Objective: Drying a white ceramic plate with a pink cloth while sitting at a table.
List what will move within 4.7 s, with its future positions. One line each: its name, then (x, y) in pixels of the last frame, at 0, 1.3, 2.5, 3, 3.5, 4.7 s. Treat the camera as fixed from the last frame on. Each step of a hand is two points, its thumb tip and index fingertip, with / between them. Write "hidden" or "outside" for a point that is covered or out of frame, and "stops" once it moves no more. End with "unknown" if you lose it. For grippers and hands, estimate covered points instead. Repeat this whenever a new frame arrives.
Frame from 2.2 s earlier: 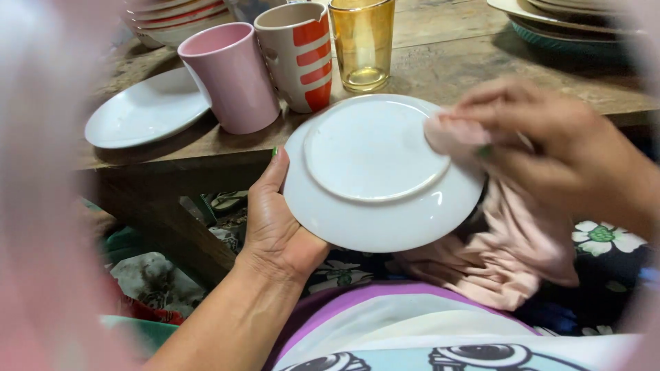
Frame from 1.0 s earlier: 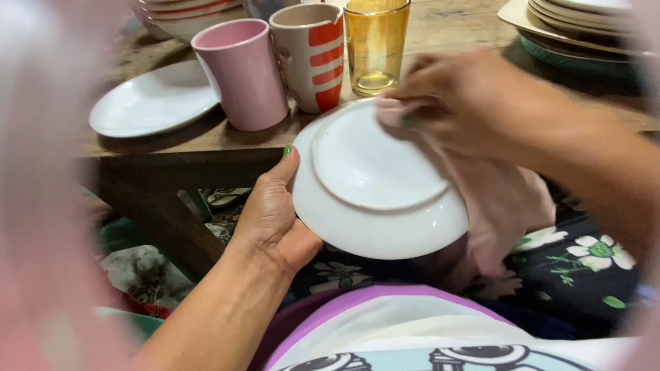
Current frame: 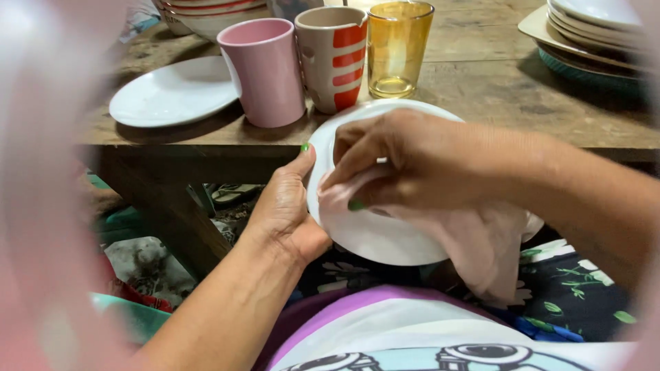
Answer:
white ceramic plate: (397, 181) (393, 178) (413, 175) (410, 173) (474, 174) (394, 168)
pink cloth: (474, 235) (503, 211) (457, 260) (513, 214) (550, 247) (507, 242)
left hand: (315, 144)/(353, 140) (311, 139)/(344, 139) (323, 144)/(362, 136) (319, 144)/(358, 133) (337, 132)/(410, 150) (312, 118)/(360, 109)
right hand: (357, 207)/(335, 191) (441, 129)/(442, 111) (374, 174)/(370, 166) (493, 94)/(478, 86) (550, 95)/(536, 75) (463, 170)/(462, 157)

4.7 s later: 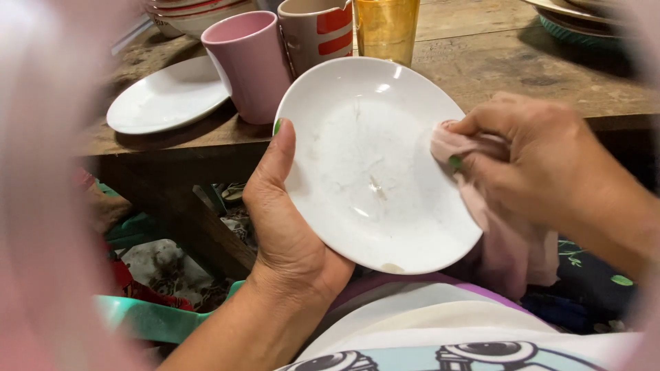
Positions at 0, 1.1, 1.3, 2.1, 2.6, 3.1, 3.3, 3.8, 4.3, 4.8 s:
white ceramic plate: (377, 165) (397, 179) (398, 185) (398, 177) (404, 196) (390, 181) (413, 200) (399, 186) (408, 196) (398, 189)
pink cloth: (507, 232) (399, 248) (439, 248) (411, 265) (430, 231) (482, 263) (465, 207) (416, 249) (502, 226) (510, 265)
left hand: (282, 120)/(338, 104) (294, 128)/(359, 131) (303, 131)/(353, 116) (288, 112)/(361, 104) (304, 97)/(361, 98) (300, 96)/(371, 93) (332, 107)/(376, 104) (308, 100)/(378, 100) (318, 112)/(375, 115) (317, 109)/(371, 110)
right hand: (456, 159)/(455, 144) (329, 199)/(327, 174) (328, 141)/(334, 122) (429, 277)/(392, 252) (336, 130)/(321, 101) (400, 207)/(373, 207) (366, 99)/(347, 84) (430, 259)/(394, 248) (410, 145)/(401, 137) (445, 190)/(426, 190)

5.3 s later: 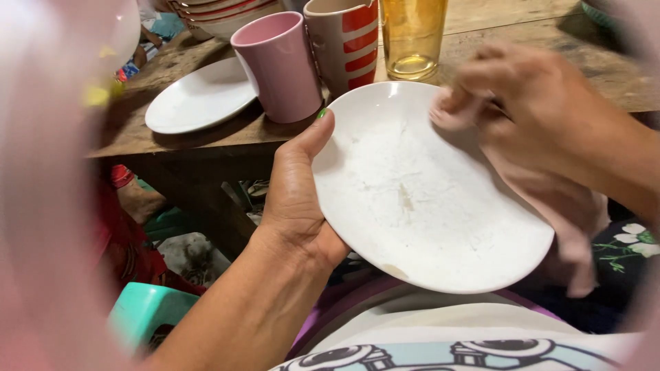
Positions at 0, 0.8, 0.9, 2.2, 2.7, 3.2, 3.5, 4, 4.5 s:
white ceramic plate: (429, 188) (422, 187) (425, 194) (421, 185) (425, 182) (413, 181) (422, 181) (421, 192) (420, 194)
pink cloth: (544, 201) (459, 253) (472, 232) (557, 238) (459, 259) (534, 233) (546, 219) (518, 288) (503, 251)
left hand: (328, 110)/(373, 119) (312, 81)/(365, 86) (349, 102)/(374, 95) (322, 108)/(367, 111) (330, 105)/(371, 114) (309, 108)/(365, 106) (312, 107)/(377, 101) (312, 114)/(368, 113) (315, 114)/(370, 114)
right hand: (489, 118)/(458, 113) (344, 139)/(338, 116) (353, 108)/(351, 88) (473, 133)/(475, 121) (354, 195)/(340, 168) (447, 117)/(447, 115) (386, 258)/(369, 228) (394, 180)/(393, 175) (424, 161)/(422, 154)

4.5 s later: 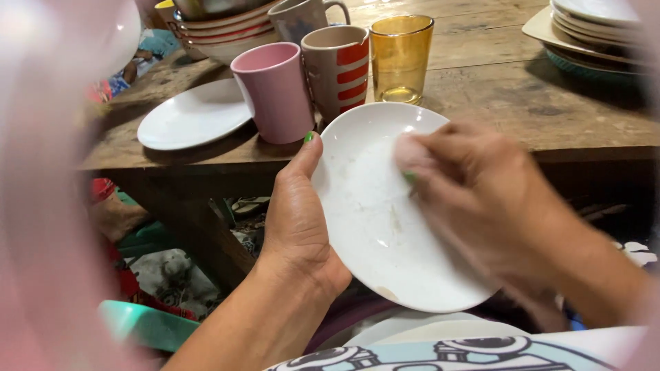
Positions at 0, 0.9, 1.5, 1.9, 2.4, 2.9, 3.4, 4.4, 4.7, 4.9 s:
white ceramic plate: (408, 206) (424, 202) (426, 207) (425, 201) (411, 168) (417, 179) (414, 176) (409, 171) (414, 182) (413, 173)
pink cloth: (483, 260) (447, 263) (470, 259) (515, 237) (526, 169) (529, 188) (527, 227) (515, 218) (500, 191) (490, 193)
left hand: (313, 130)/(362, 131) (320, 137)/(368, 132) (322, 142)/(367, 147) (324, 134)/(370, 133) (301, 133)/(344, 126) (317, 122)/(360, 120) (311, 121)/(346, 123) (307, 119)/(369, 102) (310, 124)/(372, 113) (307, 124)/(365, 117)
right hand: (411, 176)/(409, 170) (396, 218)/(374, 205) (401, 226)/(369, 184) (443, 154)/(436, 125) (405, 225)/(373, 196) (364, 187)/(362, 172) (483, 159)/(475, 137) (454, 127)/(438, 98) (358, 199)/(344, 157) (346, 198)/(332, 154)

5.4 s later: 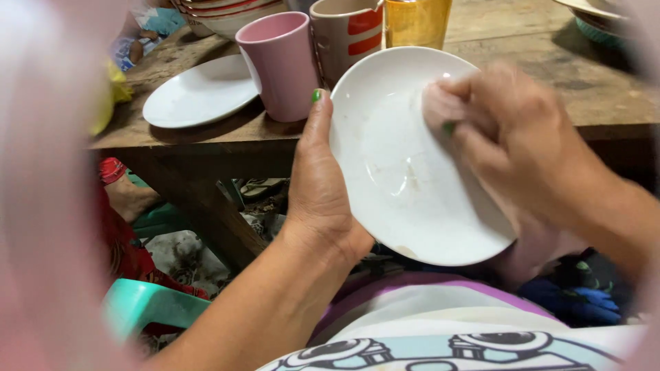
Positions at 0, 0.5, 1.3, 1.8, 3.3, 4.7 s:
white ceramic plate: (423, 157) (419, 143) (404, 143) (394, 148) (405, 150) (406, 148)
pink cloth: (521, 225) (483, 138) (473, 149) (490, 193) (461, 158) (494, 222)
left hand: (320, 92)/(384, 86) (304, 88)/(369, 90) (285, 99)/(355, 89) (278, 95)/(337, 87) (295, 92)/(346, 89) (296, 82)/(350, 78)
right hand: (453, 125)/(457, 102) (376, 201)/(340, 132) (373, 235)/(331, 168) (373, 133)/(358, 69) (461, 238)/(445, 161) (424, 105)/(381, 109)

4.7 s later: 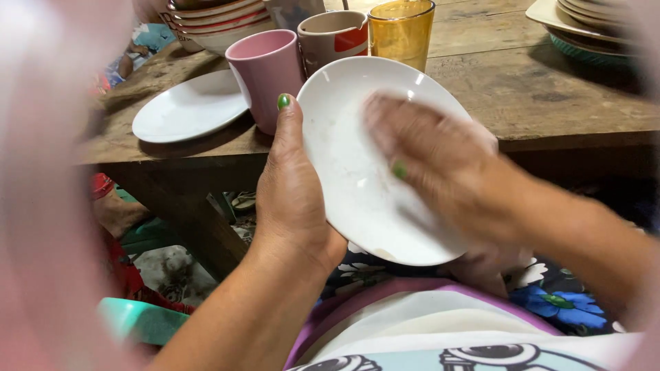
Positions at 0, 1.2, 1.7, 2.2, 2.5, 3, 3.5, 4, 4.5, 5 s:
white ceramic plate: (391, 161) (391, 162) (387, 161) (389, 161) (388, 154) (387, 152) (386, 152) (398, 148) (400, 112) (433, 107)
pink cloth: (476, 232) (468, 129) (466, 128) (469, 127) (440, 152) (437, 151) (466, 118) (458, 167) (494, 183) (512, 203)
left hand: (282, 98)/(336, 93) (280, 102)/(338, 95) (275, 105)/(336, 90) (279, 100)/(341, 85) (272, 99)/(332, 89) (270, 100)/(329, 89) (270, 107)/(321, 105) (282, 87)/(340, 91) (298, 32)/(357, 49) (321, 50)/(388, 63)
right hand: (407, 119)/(367, 122) (371, 149)/(372, 80) (363, 138)/(360, 68) (366, 133)/(361, 62) (340, 207)/(315, 125) (343, 209)/(320, 126) (425, 177)/(420, 106) (358, 209)/(324, 128) (484, 77)/(477, 32) (533, 79)/(526, 55)

